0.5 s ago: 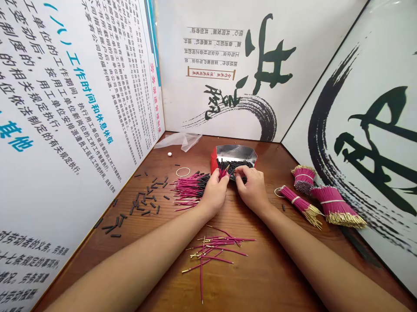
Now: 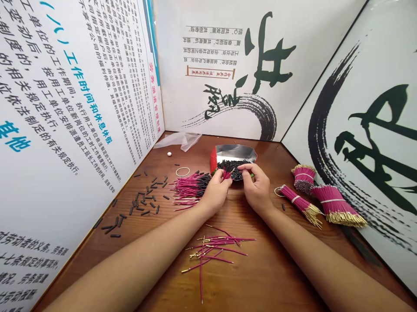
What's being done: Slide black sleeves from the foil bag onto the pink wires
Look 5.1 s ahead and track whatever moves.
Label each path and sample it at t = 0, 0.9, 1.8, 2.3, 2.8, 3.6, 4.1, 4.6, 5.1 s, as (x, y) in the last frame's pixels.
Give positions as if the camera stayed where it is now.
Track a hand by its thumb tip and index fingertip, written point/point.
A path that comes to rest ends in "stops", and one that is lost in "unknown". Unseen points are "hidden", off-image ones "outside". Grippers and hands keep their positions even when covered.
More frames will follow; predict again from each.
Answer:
right hand: (244, 170)/(238, 169) (244, 172)/(237, 174) (233, 173)/(235, 168) (232, 174)/(234, 170) (236, 174)/(232, 166) stops

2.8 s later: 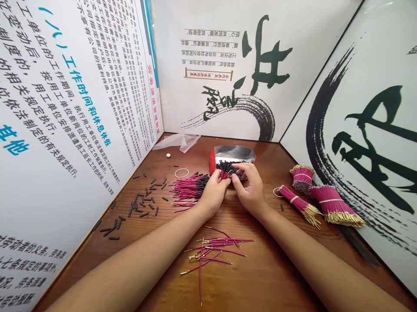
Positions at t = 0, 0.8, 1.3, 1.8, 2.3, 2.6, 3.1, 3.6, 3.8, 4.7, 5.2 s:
right hand: (234, 175)/(231, 167) (233, 176)/(231, 171) (233, 176)/(231, 171) (235, 175)/(232, 174) (236, 175)/(234, 176) (236, 175)/(234, 174) (239, 174)/(236, 173) (230, 178)/(230, 175) (230, 180)/(229, 180) (236, 174)/(232, 171) (243, 171)/(238, 171)

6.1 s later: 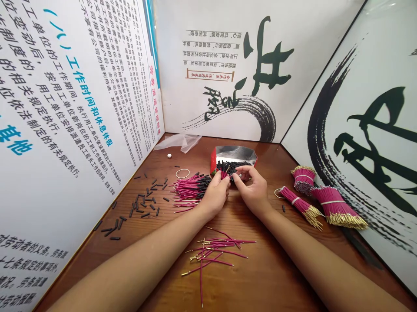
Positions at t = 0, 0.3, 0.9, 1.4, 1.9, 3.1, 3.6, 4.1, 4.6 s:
left hand: (231, 176)/(228, 179) (232, 176)/(227, 179) (232, 177)/(228, 179) (229, 176)/(226, 179) (231, 176)/(225, 179) (229, 185)/(229, 181) (228, 182)/(229, 182) (226, 173)/(228, 182) (227, 178)/(226, 181)
right hand: (234, 175)/(235, 171) (232, 176)/(234, 172) (232, 176)/(232, 173) (239, 175)/(235, 170) (229, 183)/(227, 180) (239, 175)/(232, 167) (239, 175)/(231, 168) (238, 179)/(228, 175) (239, 178)/(233, 174)

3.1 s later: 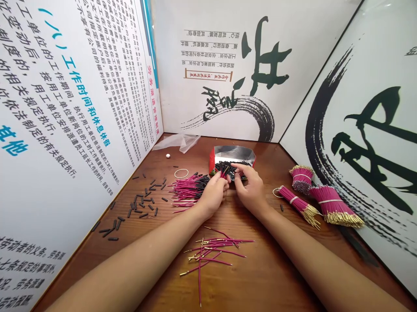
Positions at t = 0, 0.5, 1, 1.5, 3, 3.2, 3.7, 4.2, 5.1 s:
left hand: (227, 184)/(228, 181) (227, 181)/(227, 182) (225, 173)/(226, 182) (225, 178)/(224, 181) (233, 177)/(229, 179) (233, 178)/(228, 179) (231, 178)/(230, 178) (230, 177)/(228, 178) (229, 183)/(226, 181)
right hand: (237, 175)/(231, 166) (237, 174)/(230, 168) (236, 179)/(226, 174) (238, 178)/(231, 174) (240, 171)/(239, 170) (240, 170)/(239, 169) (239, 170)/(238, 169) (231, 175)/(234, 171) (237, 175)/(232, 167)

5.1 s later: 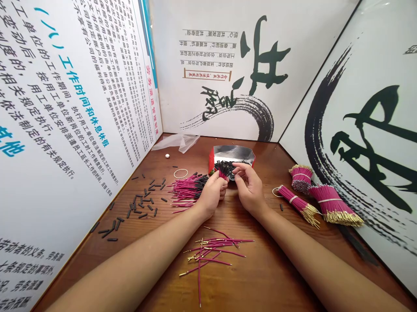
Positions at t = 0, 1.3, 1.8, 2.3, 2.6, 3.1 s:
right hand: (237, 175)/(232, 167) (235, 176)/(232, 174) (235, 177)/(233, 176) (235, 179)/(228, 169) (235, 179)/(231, 175) (235, 180)/(231, 174)

